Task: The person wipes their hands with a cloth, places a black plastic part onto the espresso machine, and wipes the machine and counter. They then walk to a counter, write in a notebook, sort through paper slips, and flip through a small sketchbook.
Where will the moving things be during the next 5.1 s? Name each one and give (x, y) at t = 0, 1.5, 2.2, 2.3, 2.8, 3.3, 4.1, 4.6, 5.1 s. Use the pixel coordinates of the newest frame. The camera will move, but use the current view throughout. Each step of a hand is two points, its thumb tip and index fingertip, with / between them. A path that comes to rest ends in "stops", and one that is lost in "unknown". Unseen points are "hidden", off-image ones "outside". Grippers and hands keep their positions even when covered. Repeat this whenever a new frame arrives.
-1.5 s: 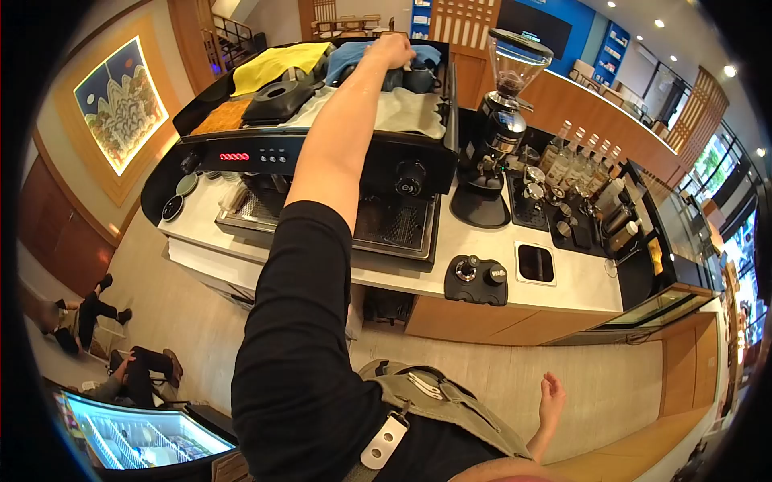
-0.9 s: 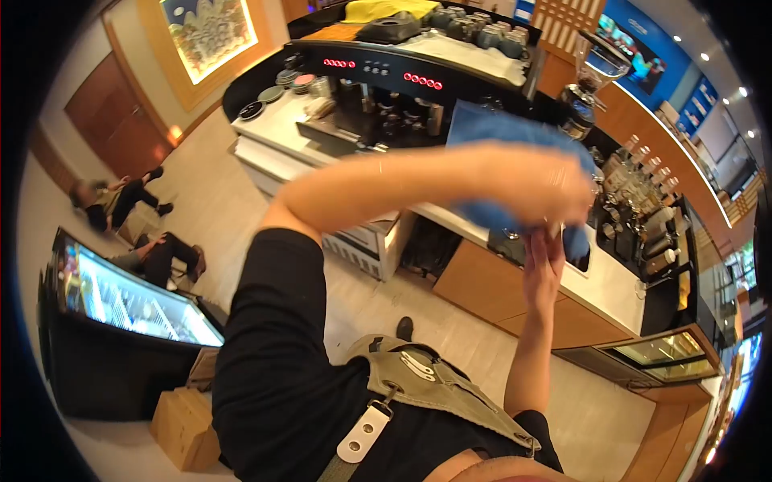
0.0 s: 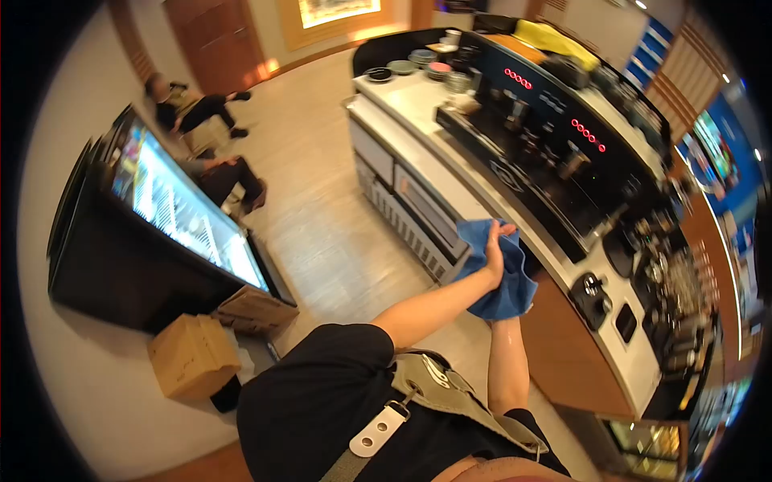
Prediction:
blue cloth: (498, 271) (449, 197) (443, 244) (443, 243) (491, 262) (504, 284) (513, 365) (559, 387) (579, 403)
left hand: (493, 223)/(510, 226) (454, 113)/(463, 118) (480, 240)/(472, 235) (474, 223)/(474, 226) (494, 249)/(509, 252) (504, 274)/(509, 281) (535, 343)/(540, 351) (590, 372)/(594, 369) (566, 426)/(576, 425)
right hand: (524, 257)/(516, 237) (453, 192)/(438, 185) (434, 221)/(429, 227) (440, 220)/(437, 227) (491, 238)/(491, 242) (521, 305)/(513, 304) (549, 342)/(551, 343) (596, 372)/(600, 364) (541, 370)/(546, 360)

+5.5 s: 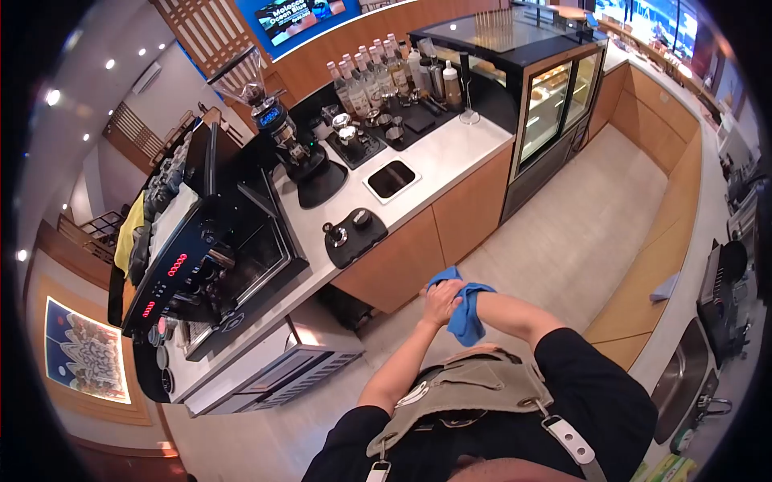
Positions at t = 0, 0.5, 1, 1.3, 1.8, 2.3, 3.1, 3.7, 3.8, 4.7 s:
blue cloth: (462, 305) (413, 284) (336, 276) (317, 292) (331, 299) (379, 268) (368, 270) (546, 250) (591, 246) (671, 84)
left hand: (465, 298)/(463, 285) (405, 284)/(401, 268) (324, 253)/(337, 243) (303, 267)/(314, 246) (315, 254)/(328, 273) (376, 234)/(366, 220) (365, 233)/(380, 215) (581, 263)/(589, 229) (617, 244)/(626, 216) (672, 67)/(669, 71)
right hand: (430, 310)/(425, 302) (410, 292)/(411, 280) (328, 243)/(314, 239) (289, 303)/(303, 251) (339, 314)/(328, 293) (372, 270)/(363, 253) (354, 248)/(362, 228) (549, 229)/(554, 218) (595, 216)/(598, 208) (674, 80)/(675, 89)

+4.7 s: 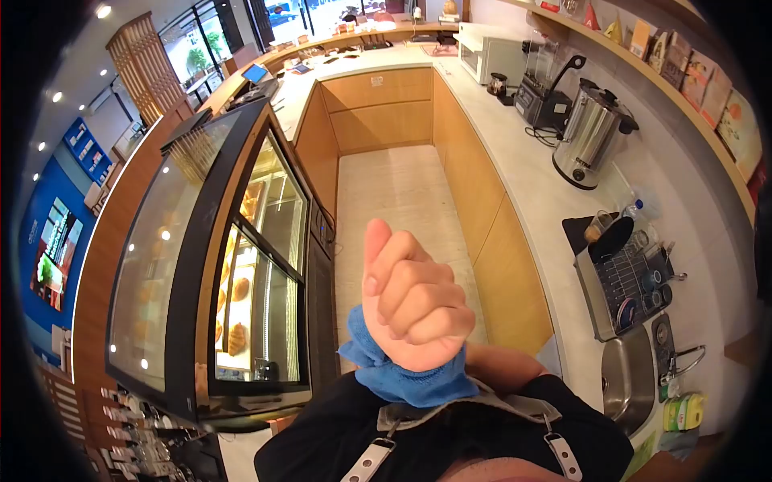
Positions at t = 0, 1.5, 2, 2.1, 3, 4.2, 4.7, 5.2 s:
blue cloth: (404, 371) (358, 72) (342, 72) (338, 73) (323, 52) (288, 69) (288, 61) (301, 62)
left hand: (367, 226)/(366, 290) (350, 50)/(356, 53) (333, 64)/(336, 67) (332, 65)/(331, 70) (330, 50)/(322, 50) (286, 66)/(286, 67) (292, 63)/(290, 65) (308, 59)/(307, 58)
right hand: (407, 340)/(421, 332) (364, 72)/(361, 75) (340, 69)/(337, 73) (337, 70)/(334, 74) (324, 45)/(319, 50) (289, 60)/(285, 65) (290, 54)/(284, 57) (305, 48)/(303, 47)

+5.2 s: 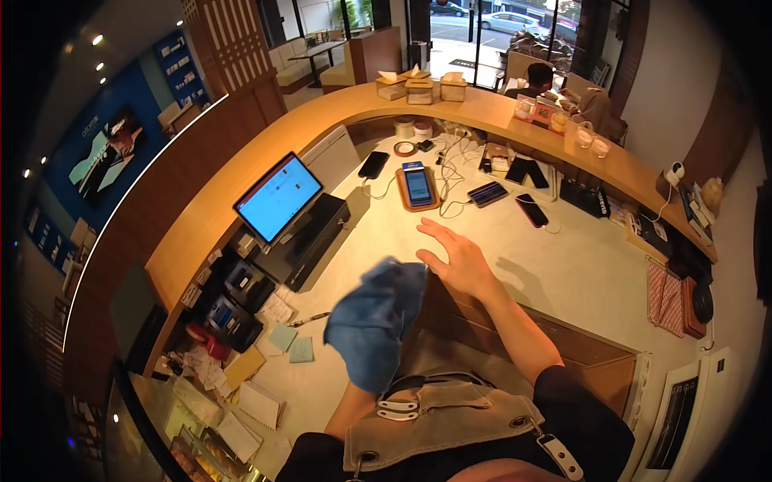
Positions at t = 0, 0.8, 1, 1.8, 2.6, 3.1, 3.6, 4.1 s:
blue cloth: (374, 319) (435, 421) (418, 461) hidden hidden hidden hidden hidden
left hand: (406, 317)/(407, 297) (448, 400)/(427, 383) (424, 432)/(401, 419) unknown
right hand: (414, 260)/(415, 229) (422, 405)/(407, 387) (416, 440)/(387, 442) unknown

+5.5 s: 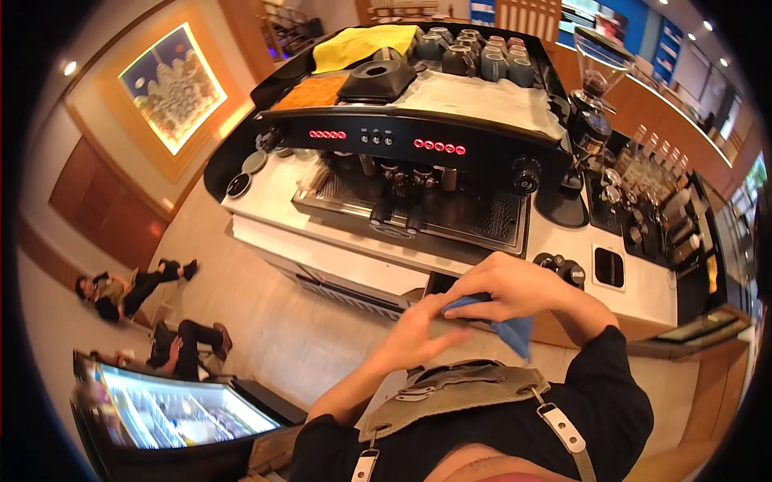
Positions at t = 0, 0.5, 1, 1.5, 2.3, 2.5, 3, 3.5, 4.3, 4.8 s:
blue cloth: (501, 319) (388, 102) (483, 6) (473, 25) (417, 34) stops
black square plastic lid with a round hole: (378, 80) (378, 80) (378, 80) (378, 80) (380, 84) (374, 81) (323, 27) (311, 67) (307, 64) (320, 56)
left hand: (465, 335)/(461, 300) (333, 89)/(330, 83) outside (427, 29)/(430, 24) (369, 100)/(399, 60) (368, 83)/(396, 45) (282, 54)/(308, 12) (274, 113)/(285, 51) (281, 105)/(274, 46) (296, 90)/(291, 52)
right hand: (463, 313)/(452, 305) (561, 75)/(562, 70) outside (548, 51)/(545, 43) (422, 53)/(426, 37) (428, 45)/(432, 31) (346, 25)/(365, 19) (327, 67)/(359, 41) (312, 74)/(345, 34) (318, 74)/(349, 28)

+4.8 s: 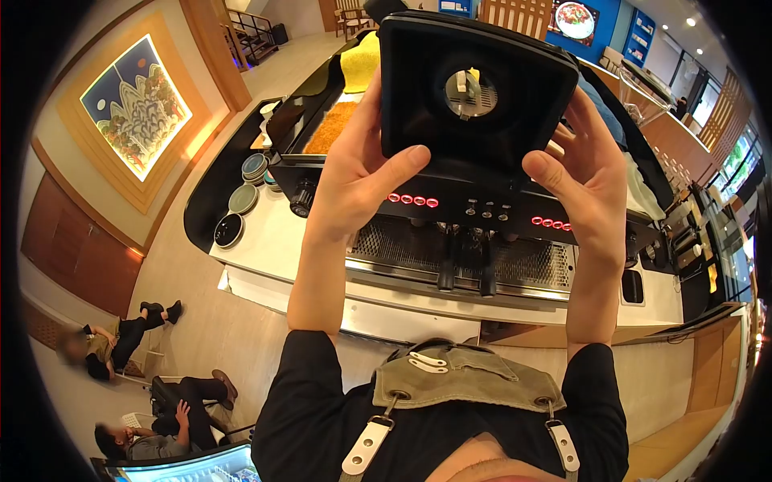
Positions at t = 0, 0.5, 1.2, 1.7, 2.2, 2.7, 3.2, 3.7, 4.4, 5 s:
black square plastic lid with a round hole: (472, 96) (476, 95) (483, 95) (479, 97) (473, 96) (474, 98) (473, 121) (472, 121) (485, 93) (483, 116)
left hand: (429, 154)/(394, 68) (415, 140)/(403, 75) (423, 141)/(412, 75) (416, 115)/(385, 56) (379, 125)/(385, 94) (434, 88)/(422, 64) (445, 103)/(437, 86) (442, 105)/(438, 94) (431, 110)/(438, 68) (428, 121)/(458, 101)
right hand: (525, 157)/(549, 72) (544, 125)/(546, 65) (549, 119)/(542, 69) (524, 147)/(549, 70) (538, 131)/(550, 113) (523, 99)/(516, 84) (510, 115)/(503, 118) (510, 115)/(503, 118) (521, 115)/(527, 77) (532, 124)/(523, 104)

